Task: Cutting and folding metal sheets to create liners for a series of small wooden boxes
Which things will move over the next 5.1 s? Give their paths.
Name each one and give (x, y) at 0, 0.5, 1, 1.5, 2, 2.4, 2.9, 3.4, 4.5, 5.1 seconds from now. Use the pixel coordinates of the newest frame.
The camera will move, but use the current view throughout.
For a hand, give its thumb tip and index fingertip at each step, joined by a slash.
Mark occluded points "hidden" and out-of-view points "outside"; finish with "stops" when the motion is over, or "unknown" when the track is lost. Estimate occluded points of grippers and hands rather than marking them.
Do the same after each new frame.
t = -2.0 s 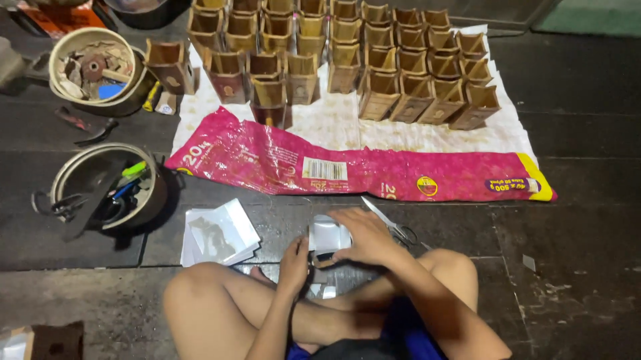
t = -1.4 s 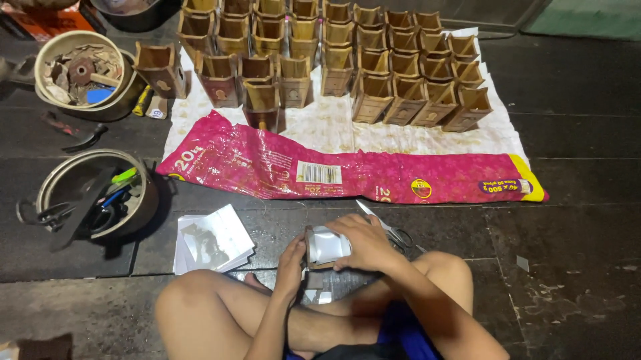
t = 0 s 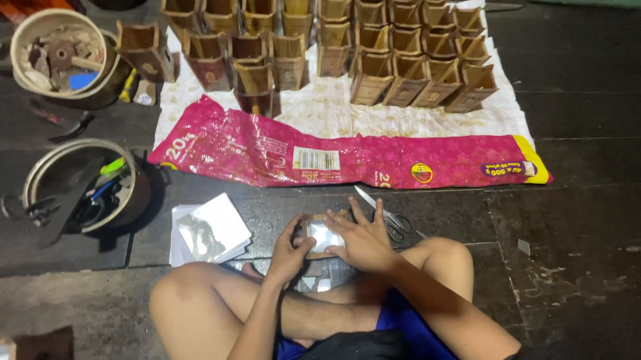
small wooden box: (324, 237) (328, 238) (324, 239) (324, 240) (324, 239) (323, 239) (326, 241) (326, 240) (327, 236) (339, 243)
folded silver sheet liner: (324, 236) (327, 237) (324, 238) (324, 240) (324, 238) (323, 238) (326, 240) (326, 240) (327, 235) (340, 239)
left hand: (314, 237)/(302, 215) (313, 230)/(305, 214) (311, 231)/(306, 217) (312, 228)/(306, 219) (315, 242)/(305, 217) (313, 244)/(307, 217) (313, 228)/(309, 216) (313, 229)/(309, 218) (315, 231)/(308, 221) (337, 221)/(334, 218)
right hand: (325, 250)/(323, 220) (341, 228)/(344, 212) (332, 219)/(333, 210) (325, 216)/(330, 216) (322, 249)/(338, 212) (323, 250)/(341, 207) (325, 220)/(329, 215) (328, 222)/(338, 209) (341, 227)/(353, 234) (343, 217)/(356, 221)

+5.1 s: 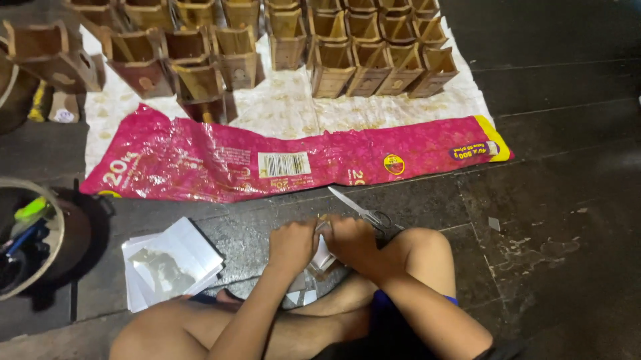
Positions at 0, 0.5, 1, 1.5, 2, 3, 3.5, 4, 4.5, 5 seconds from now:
small wooden box: (322, 256) (326, 254) (326, 253) (325, 255) (319, 251) (323, 247) stops
left hand: (317, 234)/(312, 230) (318, 236)/(315, 230) (320, 231)/(314, 229) (315, 250)/(298, 238) (309, 257)/(284, 246) (312, 248)/(295, 229) (311, 242)/(295, 228) (316, 246)/(297, 225) (317, 249)/(296, 227) (330, 259)/(292, 224)
right hand: (322, 228)/(336, 229) (329, 241)/(343, 240) (332, 231)/(343, 240) (338, 226)/(336, 224) (335, 239)/(330, 224) (321, 222)/(326, 224) (317, 222)/(326, 223) (322, 264)/(332, 218) (321, 263)/(333, 215) (330, 256)/(336, 217)

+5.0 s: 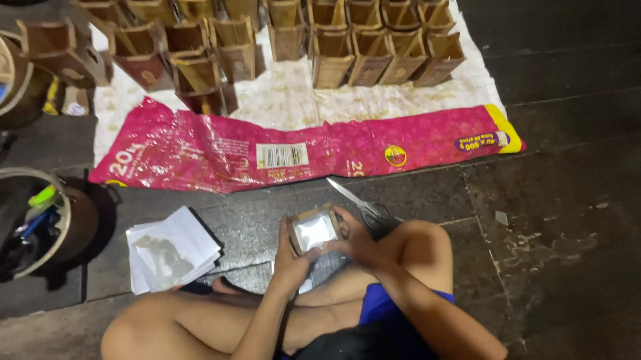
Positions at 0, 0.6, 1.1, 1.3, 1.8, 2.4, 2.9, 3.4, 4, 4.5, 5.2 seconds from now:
small wooden box: (316, 232) (318, 229) (316, 233) (317, 231) (319, 233) (323, 233) (316, 239) (317, 233) (327, 240) (339, 284) (342, 290)
folded silver sheet liner: (316, 231) (318, 228) (316, 232) (317, 230) (318, 232) (322, 232) (315, 238) (317, 231) (357, 241) (376, 276) (373, 285)
left hand: (320, 249)/(285, 214) (310, 232)/(289, 216) (306, 235)/(290, 216) (306, 235)/(291, 217) (316, 214)/(314, 212) (317, 220)/(313, 211) (318, 214)/(324, 205) (314, 212)/(317, 207) (327, 288)/(320, 199) (345, 340)/(308, 270) (347, 354)/(286, 256)
right hand: (322, 246)/(332, 208) (329, 218)/(332, 205) (331, 220)/(334, 210) (331, 221)/(335, 210) (331, 221)/(335, 212) (325, 222)/(337, 223) (328, 222)/(338, 222) (334, 232)/(340, 223) (369, 214)/(363, 202) (388, 244)/(370, 218) (414, 258)/(374, 221)

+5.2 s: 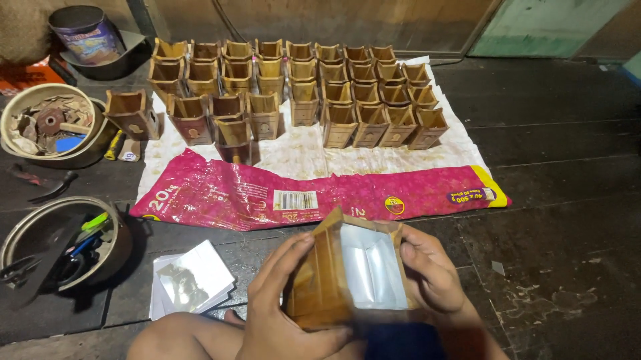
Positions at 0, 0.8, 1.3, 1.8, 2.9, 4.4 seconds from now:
small wooden box: (349, 272) (340, 254) (319, 263) (326, 271) (325, 279) (336, 281)
folded silver sheet liner: (372, 268) (342, 240) (319, 263) (326, 270) (326, 277) (322, 232)
left hand: (352, 319)/(310, 236) (305, 278)/(307, 236) (307, 262)/(298, 254) (307, 264)/(297, 254) (311, 281)/(298, 262) (321, 239)/(300, 210)
right hand: (402, 249)/(373, 229) (360, 280)/(381, 231) (334, 282)/(341, 263) (343, 265)/(346, 252) (343, 265)/(342, 262) (372, 272)/(384, 259)

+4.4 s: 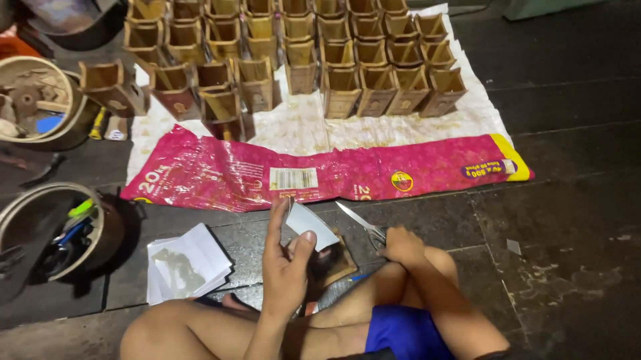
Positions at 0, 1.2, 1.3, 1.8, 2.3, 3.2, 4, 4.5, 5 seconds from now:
folded silver sheet liner: (311, 226) (301, 233) (301, 234) (311, 238) (310, 241) (305, 243) (305, 246) (315, 246) (323, 254)
scissors: (368, 227) (360, 271) (357, 274) (365, 280) (368, 288) (364, 281) (364, 288) (368, 283) (375, 278)
left hand: (309, 235)/(286, 201) (304, 254)/(273, 205) (304, 258)/(275, 209) (315, 261)/(286, 211) (314, 264)/(285, 212) (312, 266)/(282, 214) (311, 268)/(281, 215) (321, 271)/(292, 214) (329, 274)/(301, 217)
right hand: (375, 255)/(388, 241) (375, 311)/(375, 270) (365, 335)/(372, 271) outside/(376, 275) outside/(375, 279) outside/(373, 282) outside/(373, 290) (371, 351)/(374, 285) (378, 335)/(380, 279)

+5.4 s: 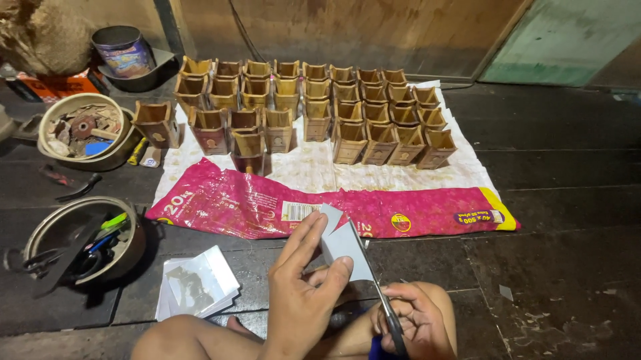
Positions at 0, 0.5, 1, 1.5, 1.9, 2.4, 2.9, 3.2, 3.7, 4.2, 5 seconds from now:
folded silver sheet liner: (343, 245) (335, 244) (324, 251) (340, 262) (341, 264) (345, 269) (353, 280) (355, 283) (353, 286) (346, 281) (359, 248)
scissors: (379, 290) (372, 285) (352, 286) (365, 298) (364, 306) (368, 302) (373, 302) (373, 296) (387, 282) (366, 259) hidden
left hand: (344, 260)/(327, 220) (338, 256)/(322, 219) (326, 264)/(313, 227) (341, 274)/(326, 238) (340, 275)/(327, 242) (348, 281)/(334, 245) (354, 290)/(344, 252) (357, 296)/(346, 257) (352, 300)/(341, 260) (339, 296)/(319, 267) (329, 315)/(298, 260)
right hand: (378, 342)/(384, 292) (386, 297)/(379, 309) (373, 312)/(360, 297) (379, 332)/(367, 298) (379, 335)/(365, 300) (387, 337)/(370, 296) (382, 331)/(369, 293) (375, 335)/(371, 297) (392, 291)/(384, 278) (373, 277)/(378, 267) (360, 282)/(364, 231)

